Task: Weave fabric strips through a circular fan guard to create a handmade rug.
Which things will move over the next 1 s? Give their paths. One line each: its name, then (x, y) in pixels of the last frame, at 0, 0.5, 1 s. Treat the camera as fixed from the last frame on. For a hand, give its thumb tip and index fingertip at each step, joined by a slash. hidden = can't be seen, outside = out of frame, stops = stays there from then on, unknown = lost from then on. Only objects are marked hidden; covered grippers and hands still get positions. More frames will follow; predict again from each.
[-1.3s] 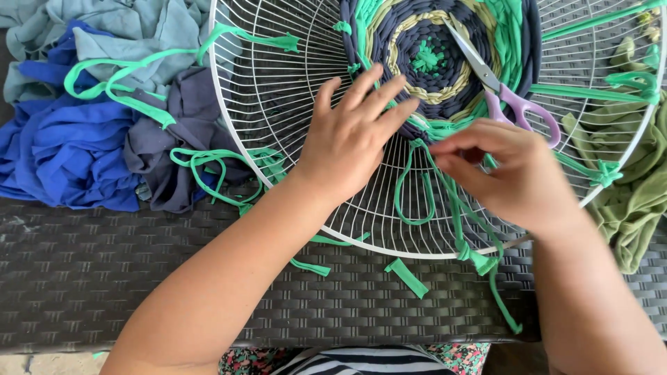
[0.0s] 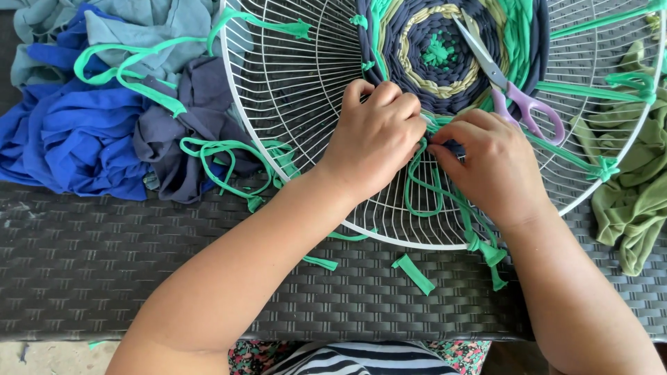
left hand: (412, 132)/(413, 130) (415, 131)/(412, 138) (393, 117)/(407, 115)
right hand: (437, 150)/(442, 140) (435, 151)/(435, 145) (425, 144)/(428, 139)

